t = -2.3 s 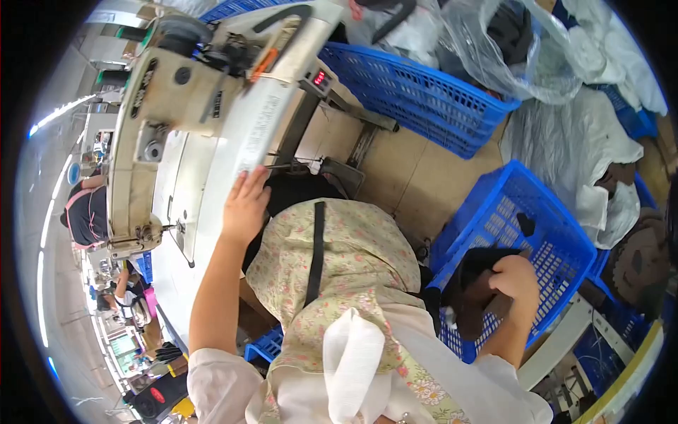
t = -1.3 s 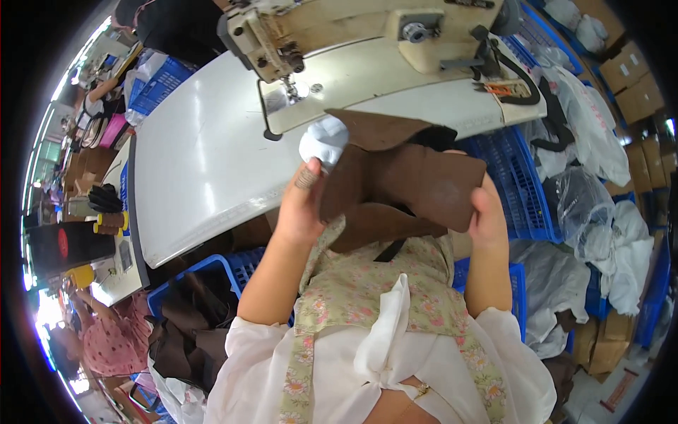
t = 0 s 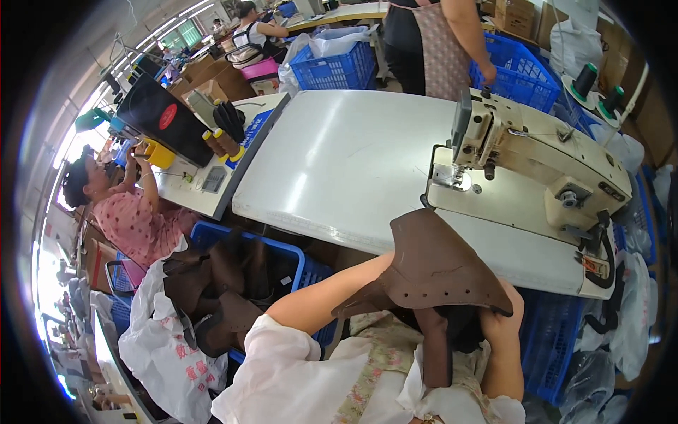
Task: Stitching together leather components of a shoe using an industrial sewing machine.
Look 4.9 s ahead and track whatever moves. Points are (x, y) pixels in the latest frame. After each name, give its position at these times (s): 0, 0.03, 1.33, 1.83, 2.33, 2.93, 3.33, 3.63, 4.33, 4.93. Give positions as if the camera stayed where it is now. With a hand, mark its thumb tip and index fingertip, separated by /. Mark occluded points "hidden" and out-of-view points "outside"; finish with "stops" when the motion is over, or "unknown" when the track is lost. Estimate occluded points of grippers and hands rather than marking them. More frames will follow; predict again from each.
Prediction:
brown leather shoe upper: (434, 286) (431, 286) (422, 305) (485, 263) (460, 270) (478, 287) (484, 289) (488, 292) (479, 325) (456, 307)
black curved leather strip: (610, 260) (610, 260) (610, 260) (610, 260) (610, 260) (607, 276) (616, 308) (622, 323) (540, 287) (540, 295)
left hand: (428, 268)/(436, 244) (429, 266)/(436, 242) (411, 285)/(416, 260) (419, 221)/(449, 254) (448, 251)/(437, 247) (463, 265)/(455, 260) (474, 260)/(451, 251) (480, 265)/(463, 258) (491, 301)/(471, 295) (461, 257)/(456, 248)
right hand: (476, 297)/(481, 280) (475, 296)/(480, 279) (473, 299)/(476, 277) (504, 289)/(507, 276) (462, 324)/(468, 305) (603, 272)/(610, 277) (623, 304)/(617, 309) (628, 317)/(623, 318) (522, 307)/(530, 297) (543, 304)/(531, 301)

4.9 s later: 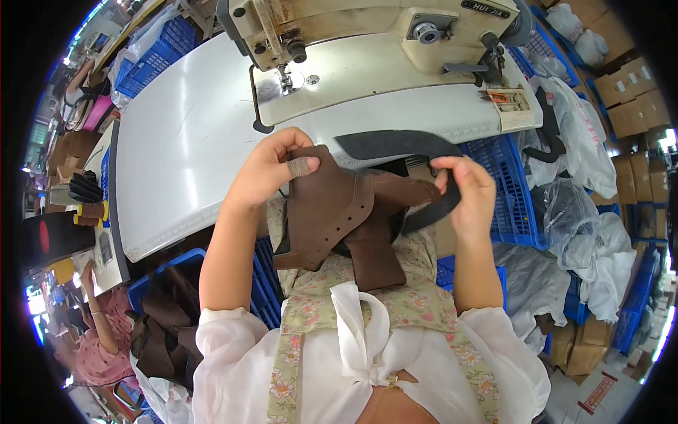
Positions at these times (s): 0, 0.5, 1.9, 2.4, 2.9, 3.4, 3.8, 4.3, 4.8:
brown leather shoe upper: (350, 217) (337, 216) (298, 205) (275, 215) (269, 228) (270, 233) (260, 237) (244, 261) (241, 251)
black curved leather strip: (445, 154) (444, 142) (371, 129) (350, 103) (342, 136) (347, 148) (332, 147) (287, 165) (295, 159)
left hand: (318, 164)/(310, 157) (313, 150)/(310, 144) (295, 115)/(287, 112) (283, 130)/(265, 146) (273, 156)/(253, 167) (267, 160)/(245, 167) (251, 171)/(225, 180) (223, 200)/(204, 215) (233, 185)/(210, 208)
right hand: (455, 163)/(438, 166) (459, 156)/(442, 156) (364, 161)/(364, 138) (325, 136)/(322, 102) (285, 423)/(274, 419) (260, 417)/(238, 412) (229, 393)/(205, 381) outside outside

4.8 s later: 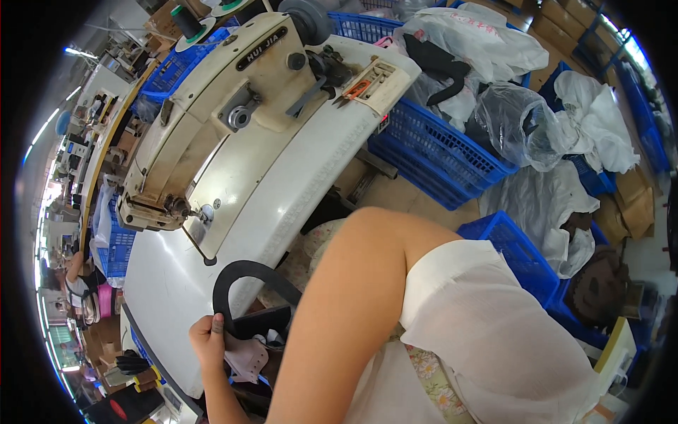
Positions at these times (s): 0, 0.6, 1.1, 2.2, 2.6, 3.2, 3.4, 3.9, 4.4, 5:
brown leather shoe upper: (254, 352) (254, 334) (251, 328) (238, 287) (251, 287) (243, 271) (247, 273) (234, 263) (247, 270) (245, 268)
black curved leather strip: (246, 268) (264, 252) (263, 245) (270, 190) (249, 219) (260, 203) (263, 208) (263, 209) (258, 206) (256, 175)
left hand: (218, 312)/(215, 335) (235, 291)/(229, 310) (234, 284)/(227, 300) (191, 220)/(191, 249) (218, 228)/(214, 250) (203, 239)/(202, 227) (218, 260)/(205, 236) (193, 259)/(197, 244) (246, 302)/(236, 260) (249, 286)/(240, 259)
right hand: outside outside outside (260, 200)/(258, 196) (237, 247)/(244, 227) (253, 216)/(253, 210) (255, 217)/(257, 206) (255, 217)/(258, 209) (263, 218)/(264, 210) (261, 180)/(258, 179)

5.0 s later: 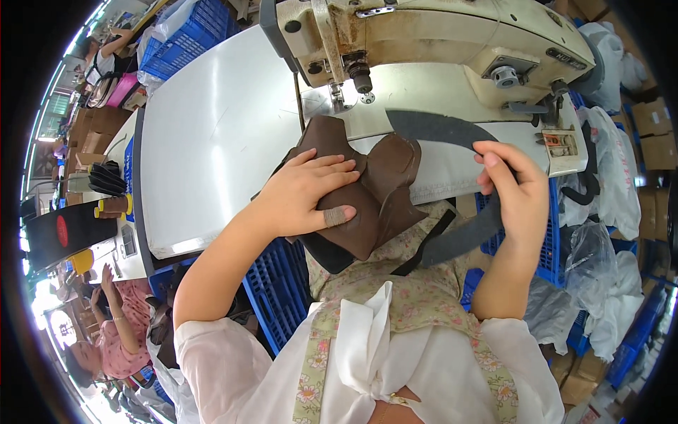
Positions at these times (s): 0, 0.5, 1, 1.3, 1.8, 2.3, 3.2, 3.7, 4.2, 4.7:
brown leather shoe upper: (355, 191) (347, 207) (345, 204) (334, 199) (323, 196) (322, 181) (333, 181) (339, 182) stops
black curved leather strip: (482, 143) (364, 159) (397, 217) (401, 227) (393, 232) (387, 211) (427, 185) (437, 181) (435, 181) (437, 173)
left hand: (350, 216)/(352, 174) (352, 216)/(354, 175) (353, 214)/(355, 172) (331, 149)/(324, 121) (342, 141)/(313, 129) (332, 123)/(306, 126) stops
right hand: (485, 155)/(477, 147) (374, 168)/(383, 159) (365, 158)/(359, 141) (372, 162)/(363, 154) (366, 164)/(367, 163) (367, 141)/(362, 134) (361, 135)/(374, 122) (367, 122)/(379, 127) (366, 120)/(376, 127) (359, 119)/(376, 116)

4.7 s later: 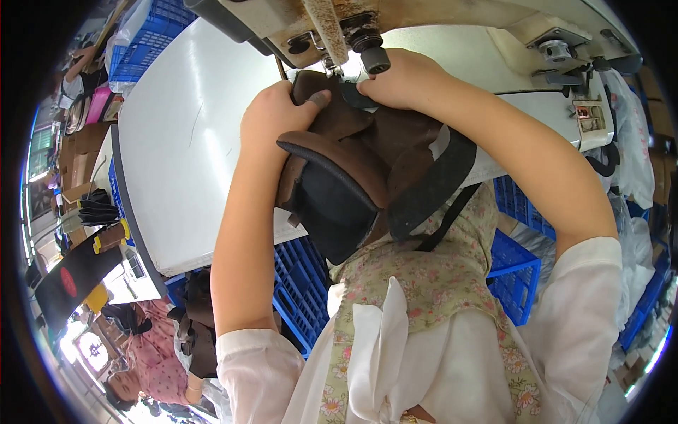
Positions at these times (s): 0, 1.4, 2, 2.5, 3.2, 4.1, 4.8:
brown leather shoe upper: (347, 164) (348, 153) (345, 150) (349, 148) (344, 147) (345, 149) (337, 155)
black curved leather strip: (460, 151) (454, 132) (453, 136) (452, 136) (449, 138) (448, 142) (439, 141)
left hand: (327, 95)/(295, 102) (319, 84)/(293, 89) (319, 84)/(295, 88) (318, 84)/(295, 90) (318, 82)/(297, 86) (319, 83)/(295, 88) (317, 88)/(297, 67)
right hand: (360, 92)/(380, 85) (354, 75)/(369, 63) (349, 80)/(369, 71) (354, 77)/(372, 71) (352, 76)/(366, 69) (355, 78)/(370, 71) (357, 90)/(374, 75)

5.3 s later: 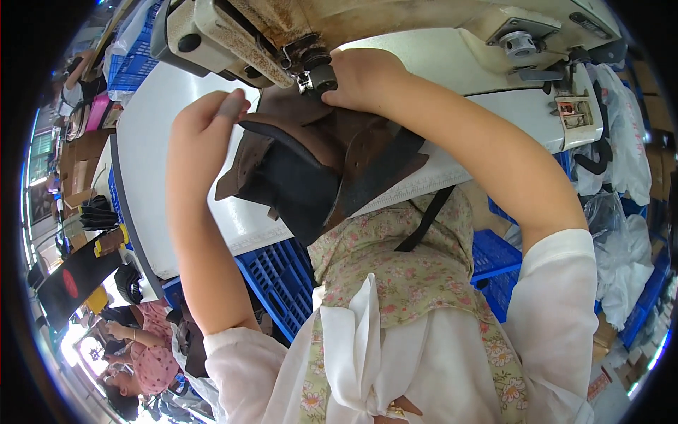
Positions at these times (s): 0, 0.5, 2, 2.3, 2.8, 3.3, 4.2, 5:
brown leather shoe upper: (309, 159) (329, 150) (326, 159) (325, 159) (320, 153) (310, 149) (304, 134) (283, 143)
black curved leather strip: (408, 143) (400, 138) (422, 130) (422, 129) (422, 129) (416, 132) (393, 122) (391, 135)
left hand: (240, 95)/(239, 102) (309, 150)/(292, 124) (318, 141)/(312, 119) (316, 139)/(311, 119) (308, 132)/(305, 114) (298, 125)/(299, 109) (312, 155)/(307, 138) (358, 143)/(317, 133)
right hand: (328, 97)/(344, 77) (324, 97)/(338, 86) (337, 90)/(331, 87) (337, 90)/(330, 84) (336, 85)/(330, 80) (335, 82)/(329, 76) (344, 102)/(341, 81) (343, 104)/(337, 88)

